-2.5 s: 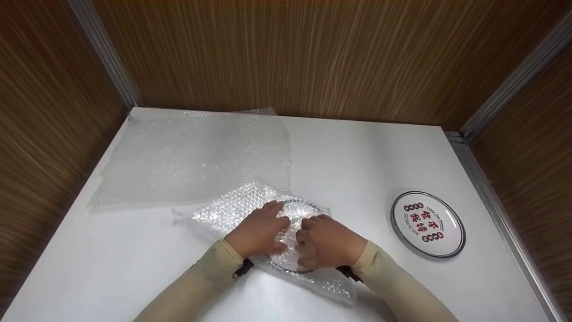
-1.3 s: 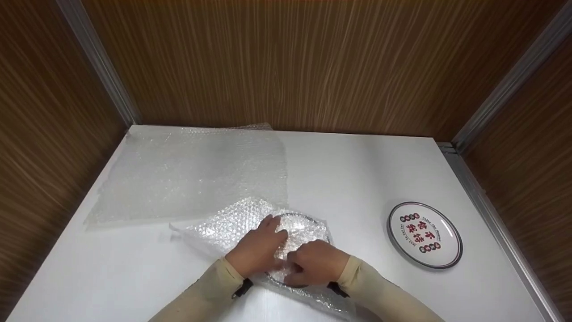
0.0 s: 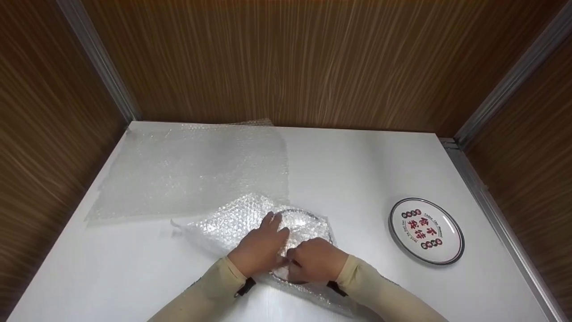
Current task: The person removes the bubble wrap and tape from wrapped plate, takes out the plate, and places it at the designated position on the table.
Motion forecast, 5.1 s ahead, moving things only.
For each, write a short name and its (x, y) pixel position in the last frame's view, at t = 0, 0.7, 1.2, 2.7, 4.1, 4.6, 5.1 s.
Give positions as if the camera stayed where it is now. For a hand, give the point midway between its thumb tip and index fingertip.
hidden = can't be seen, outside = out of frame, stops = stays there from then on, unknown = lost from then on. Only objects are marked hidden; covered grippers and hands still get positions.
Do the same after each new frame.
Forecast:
clear bubble wrap sheet: (275, 247) (275, 246) (274, 246) (285, 247) stops
right hand: (297, 268) (299, 269) (305, 268) (377, 230) (394, 204) (402, 195) (325, 233)

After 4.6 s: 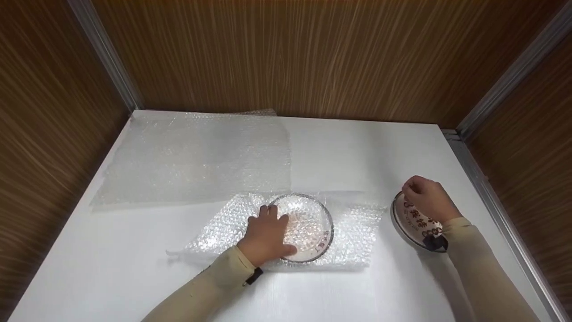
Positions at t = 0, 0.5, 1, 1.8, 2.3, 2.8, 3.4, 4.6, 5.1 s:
left hand: (295, 234) (294, 234) (290, 239) (288, 235) (289, 239) (289, 240) (294, 245) (293, 257) (294, 256)
right hand: (405, 188) (327, 223) (313, 236) (300, 234) (298, 237) (310, 237) (313, 244) (306, 240) (306, 240)

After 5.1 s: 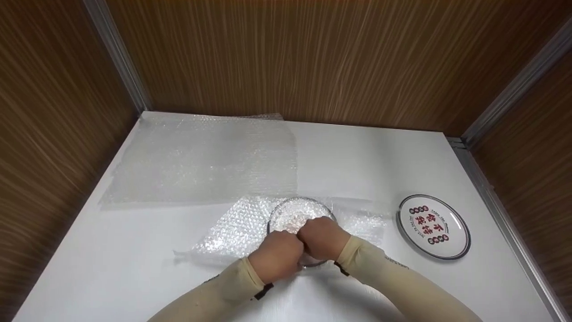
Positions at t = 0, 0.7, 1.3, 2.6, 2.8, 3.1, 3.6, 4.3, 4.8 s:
left hand: (299, 259) (300, 261) (300, 261) (297, 261) (294, 260) (298, 259) (282, 218) (240, 217) (236, 211)
right hand: (312, 244) (324, 245) (325, 225) (313, 173) (316, 171) (313, 177) (311, 181) (311, 179) (313, 176)

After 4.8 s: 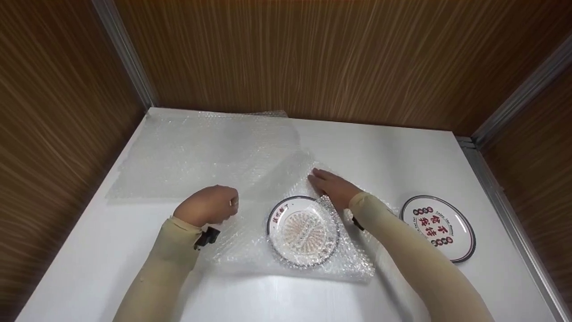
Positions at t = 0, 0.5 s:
left hand: (238, 209) (246, 185)
right hand: (316, 175) (329, 191)

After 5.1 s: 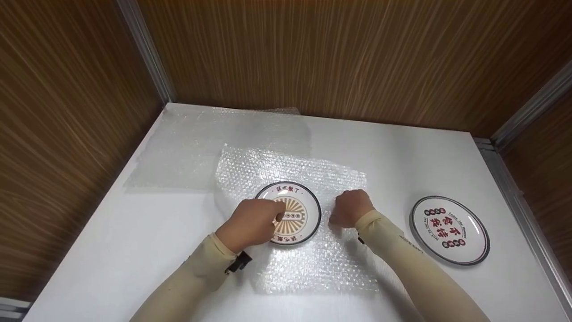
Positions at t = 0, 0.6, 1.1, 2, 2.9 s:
left hand: (277, 220) (226, 216) (215, 233) (210, 245) (224, 214)

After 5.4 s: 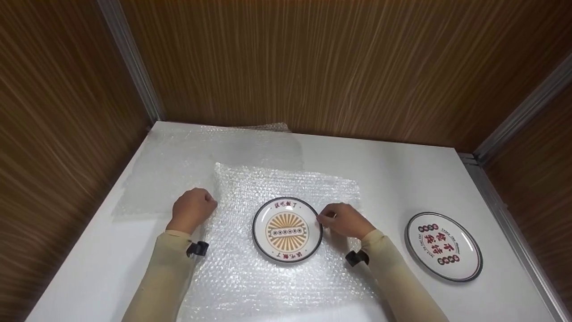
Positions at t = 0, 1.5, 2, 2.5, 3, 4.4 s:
white plate with orange sunburst pattern: (287, 231) (286, 233) (286, 233) (286, 233) (286, 233) (298, 239)
left hand: (216, 203) (254, 236) stops
right hand: (323, 219) (323, 233) (323, 233) (323, 233) (322, 234) (332, 238)

